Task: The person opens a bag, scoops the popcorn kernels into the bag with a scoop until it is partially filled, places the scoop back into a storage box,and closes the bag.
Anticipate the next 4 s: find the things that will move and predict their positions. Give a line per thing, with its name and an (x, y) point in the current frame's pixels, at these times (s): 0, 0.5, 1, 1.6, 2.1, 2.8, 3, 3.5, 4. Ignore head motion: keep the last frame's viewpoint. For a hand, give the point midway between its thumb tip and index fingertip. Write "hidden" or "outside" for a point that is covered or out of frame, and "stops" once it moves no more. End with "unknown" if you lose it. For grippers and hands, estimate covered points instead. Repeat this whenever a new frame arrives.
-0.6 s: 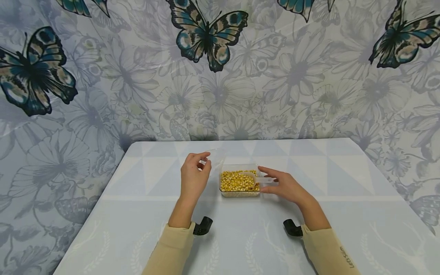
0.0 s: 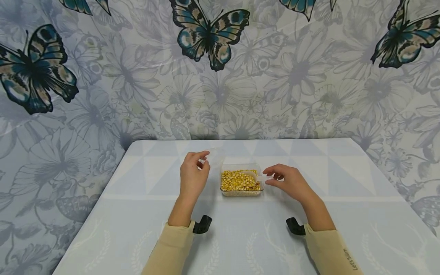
clear plastic bag: (212, 164) (210, 164) (209, 164) (210, 166) (211, 166) (212, 166) (213, 166) (217, 168) (220, 169)
translucent plastic scoop: (255, 177) (255, 179) (254, 178) (254, 175) (256, 171) (256, 171) (256, 171) (258, 168) (260, 164)
left hand: (207, 158) (204, 160) (202, 161) (204, 162) (205, 163) (207, 163) (208, 163) (212, 164) (215, 165)
right hand: (266, 180) (267, 177) (268, 175) (269, 171) (277, 167) (276, 168) (276, 167) (279, 165) (283, 161)

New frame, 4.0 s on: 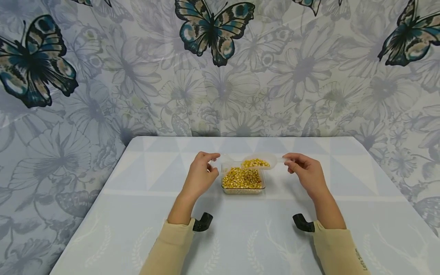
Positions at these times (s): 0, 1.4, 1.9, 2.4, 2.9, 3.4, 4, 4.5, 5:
translucent plastic scoop: (263, 162) (254, 160) (251, 162) (249, 162) (249, 163) (248, 162) (248, 163) (253, 161) (260, 159)
left hand: (217, 163) (224, 165) (226, 166) (227, 166) (227, 166) (227, 166) (226, 164) (222, 162) (221, 161)
right hand: (286, 160) (278, 158) (276, 159) (273, 159) (272, 159) (272, 159) (272, 159) (277, 157) (286, 156)

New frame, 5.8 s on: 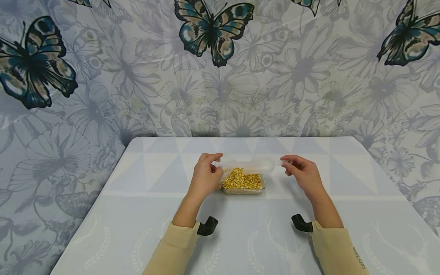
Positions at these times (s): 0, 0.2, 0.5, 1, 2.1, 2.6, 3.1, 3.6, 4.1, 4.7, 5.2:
translucent plastic scoop: (261, 165) (259, 168) (258, 169) (254, 171) (248, 173) (248, 173) (249, 173) (250, 170) (256, 163) (261, 158) (255, 159)
right hand: (283, 162) (281, 163) (279, 164) (272, 167) (265, 171) (266, 172) (267, 171) (271, 169) (280, 163) (286, 158) (280, 159)

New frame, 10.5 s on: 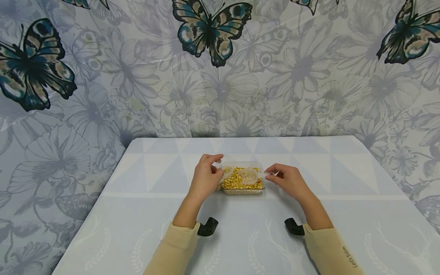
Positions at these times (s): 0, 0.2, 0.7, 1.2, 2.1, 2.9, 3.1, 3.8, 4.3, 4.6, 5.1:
translucent plastic scoop: (252, 175) (251, 175) (252, 175) (252, 174) (254, 170) (260, 162) (261, 159) (255, 159) (252, 161) stops
right hand: (267, 177) (266, 177) (266, 176) (268, 174) (275, 168) (282, 162) (285, 160) (278, 159) (277, 160) stops

